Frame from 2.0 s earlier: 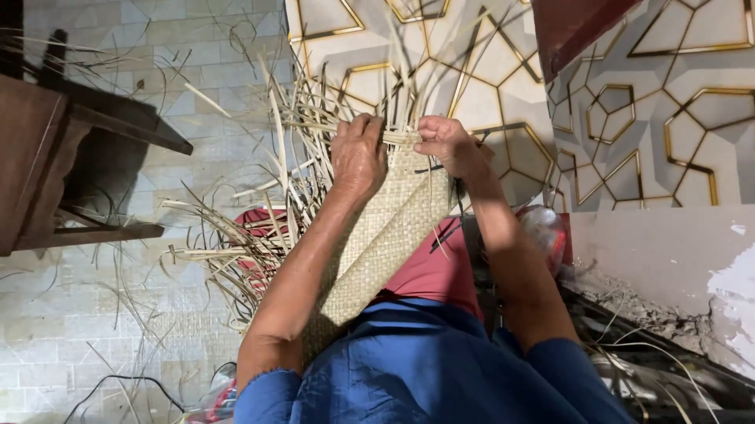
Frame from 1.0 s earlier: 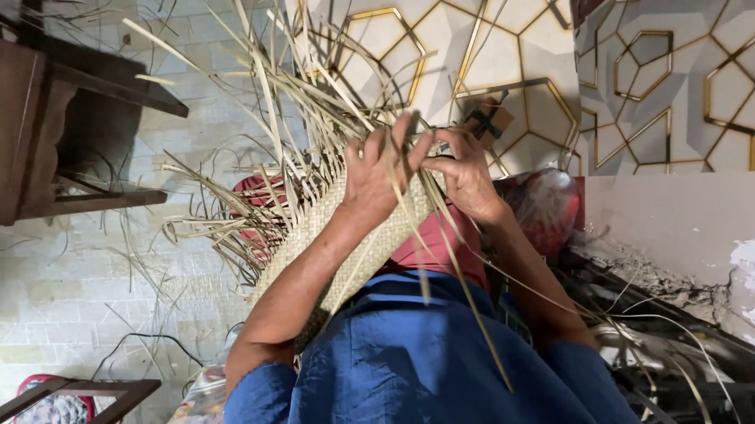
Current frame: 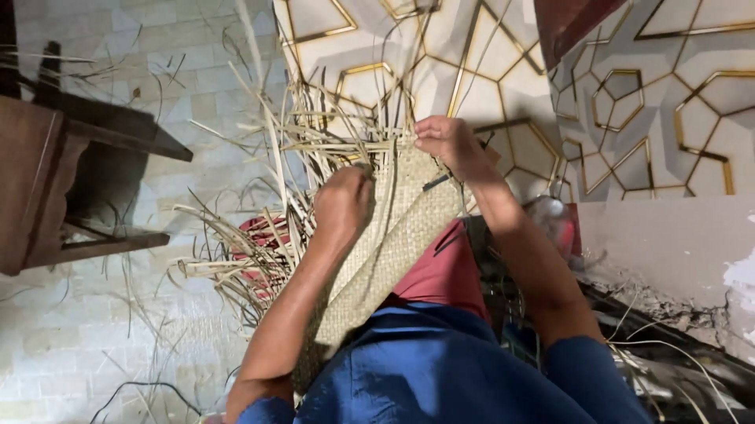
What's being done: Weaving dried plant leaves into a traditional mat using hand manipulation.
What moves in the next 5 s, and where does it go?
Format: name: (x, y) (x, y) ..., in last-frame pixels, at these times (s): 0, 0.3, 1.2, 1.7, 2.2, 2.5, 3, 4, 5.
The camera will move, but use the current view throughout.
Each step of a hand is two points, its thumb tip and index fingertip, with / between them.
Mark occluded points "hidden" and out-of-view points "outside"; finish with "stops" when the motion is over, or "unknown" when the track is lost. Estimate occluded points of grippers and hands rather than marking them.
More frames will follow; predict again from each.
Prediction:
left hand: (374, 184)/(369, 181) (377, 107)/(342, 58) (373, 171)/(386, 167) (377, 157)/(381, 146) (394, 156)/(386, 151) (402, 155)/(385, 157) (406, 165)/(394, 165) (412, 181)/(414, 178) (375, 167)/(379, 162)
right hand: (415, 143)/(411, 128) (413, 146)/(412, 129) (397, 155)/(419, 149) (398, 157)/(406, 145) (397, 146)/(405, 132) (398, 156)/(418, 145) (399, 150)/(406, 134) (397, 160)/(408, 159) (437, 172)/(437, 157)

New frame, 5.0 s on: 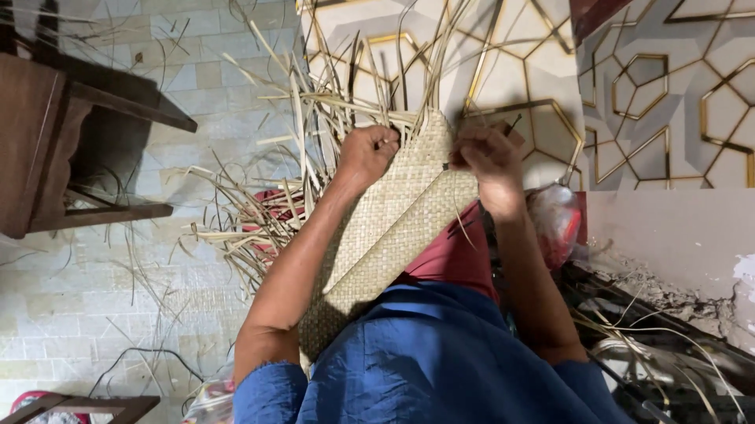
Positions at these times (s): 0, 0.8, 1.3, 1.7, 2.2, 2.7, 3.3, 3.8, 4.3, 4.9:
left hand: (395, 145)/(398, 139) (412, 142)/(418, 144) (405, 152)/(412, 145) (397, 144)/(406, 143) (406, 152)/(407, 148) (410, 143)/(415, 143) (414, 147)/(413, 149) (406, 148)/(410, 146) (414, 140)/(412, 142) (418, 148)/(417, 153)
right hand: (461, 151)/(462, 136) (450, 158)/(454, 145) (422, 156)/(417, 141) (414, 181)/(413, 185) (404, 264)/(400, 261) (420, 249)/(403, 257) (417, 247)/(405, 255) (416, 248)/(407, 254) (421, 250)/(403, 255) (428, 149)/(422, 139)

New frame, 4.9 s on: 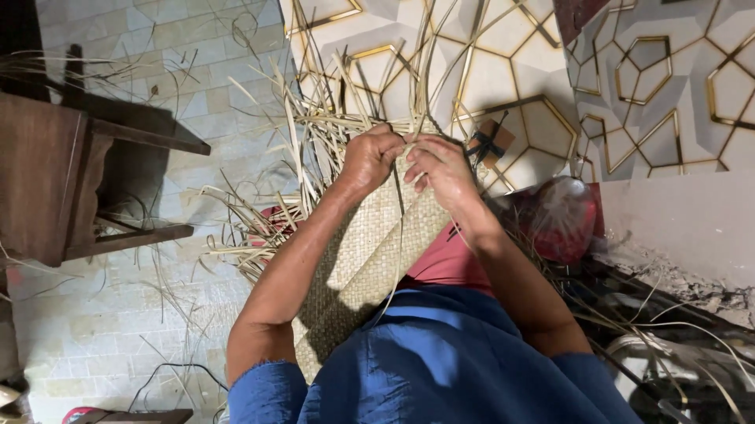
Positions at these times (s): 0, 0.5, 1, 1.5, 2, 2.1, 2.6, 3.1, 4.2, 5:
left hand: (407, 151)/(406, 156) (404, 150)/(402, 155) (406, 143)/(398, 140) (414, 152)/(407, 153) (404, 146)/(395, 156) (410, 144)/(404, 156) (402, 168)/(402, 166) (397, 150)/(395, 149) (389, 140)/(403, 141) (397, 147)/(395, 151)
right hand: (414, 152)/(408, 142) (402, 175)/(408, 171) (409, 182)/(401, 175) (408, 158)/(413, 142) (385, 166)/(382, 157) (357, 197)/(352, 190) (418, 161)/(412, 137) (403, 120)/(409, 124) (407, 129)/(399, 126) (402, 121)/(402, 130)

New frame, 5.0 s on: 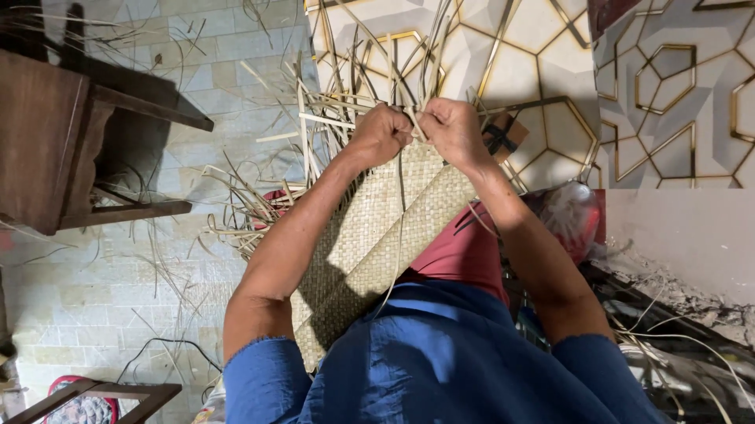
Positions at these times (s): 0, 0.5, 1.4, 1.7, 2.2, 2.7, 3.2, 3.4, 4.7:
left hand: (411, 141)/(409, 146) (412, 136)/(414, 137) (419, 137)/(417, 136) (416, 140)/(418, 133) (410, 135)/(407, 147) (414, 130)/(419, 136) (416, 142)/(412, 140) (417, 144)/(417, 142) (426, 141)/(418, 138)
right hand: (420, 115)/(419, 124) (434, 114)/(431, 124) (416, 154)/(421, 162) (424, 161)/(423, 155) (435, 110)/(424, 80) (420, 151)/(422, 154) (502, 70)/(445, 107) (444, 119)/(459, 92) (440, 134)/(427, 120)

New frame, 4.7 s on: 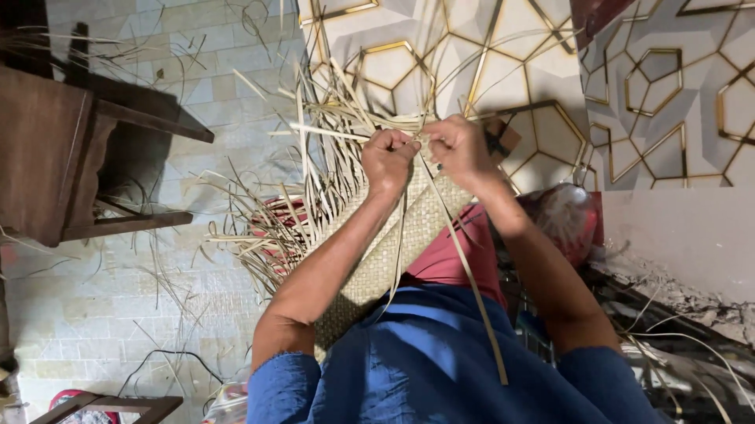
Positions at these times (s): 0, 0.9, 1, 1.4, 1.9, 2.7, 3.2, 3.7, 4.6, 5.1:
left hand: (421, 147)/(413, 144) (410, 122)/(410, 137) (387, 119)/(395, 129) (409, 134)/(402, 134) (405, 143)/(405, 141) (406, 141)/(404, 144) (404, 142)/(406, 146) (402, 136)/(404, 143) (406, 146)/(397, 149) (409, 137)/(399, 138)
right hand: (434, 141)/(421, 127) (416, 150)/(449, 170) (422, 111)/(410, 76) (403, 163)/(404, 177) (400, 152)/(406, 161) (417, 115)/(425, 109) (413, 122)/(413, 125) (413, 170)/(415, 170) (429, 142)/(422, 137) (463, 96)/(444, 89)

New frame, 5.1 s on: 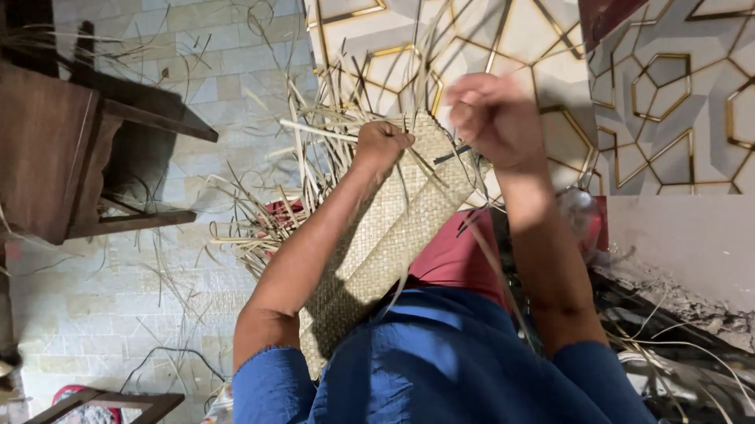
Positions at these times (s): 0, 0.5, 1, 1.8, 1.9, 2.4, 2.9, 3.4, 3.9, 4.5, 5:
left hand: (414, 139)/(404, 140) (410, 137)/(408, 136) (413, 137)/(409, 131) (414, 137)/(414, 132) (415, 137)/(413, 130) (418, 133)/(411, 139) (408, 121)/(397, 150) (405, 135)/(405, 129) (399, 137)/(402, 135) (398, 130)/(403, 120) (402, 128)/(404, 135)
right hand: (470, 99)/(451, 92) (418, 128)/(409, 115) (412, 124)/(413, 116) (406, 118)/(404, 112) (409, 122)/(406, 122) (425, 134)/(424, 130) (334, 256)/(316, 250) (428, 143)/(421, 133) (425, 138)/(414, 130) (403, 121)/(404, 116) (407, 139)/(403, 136)

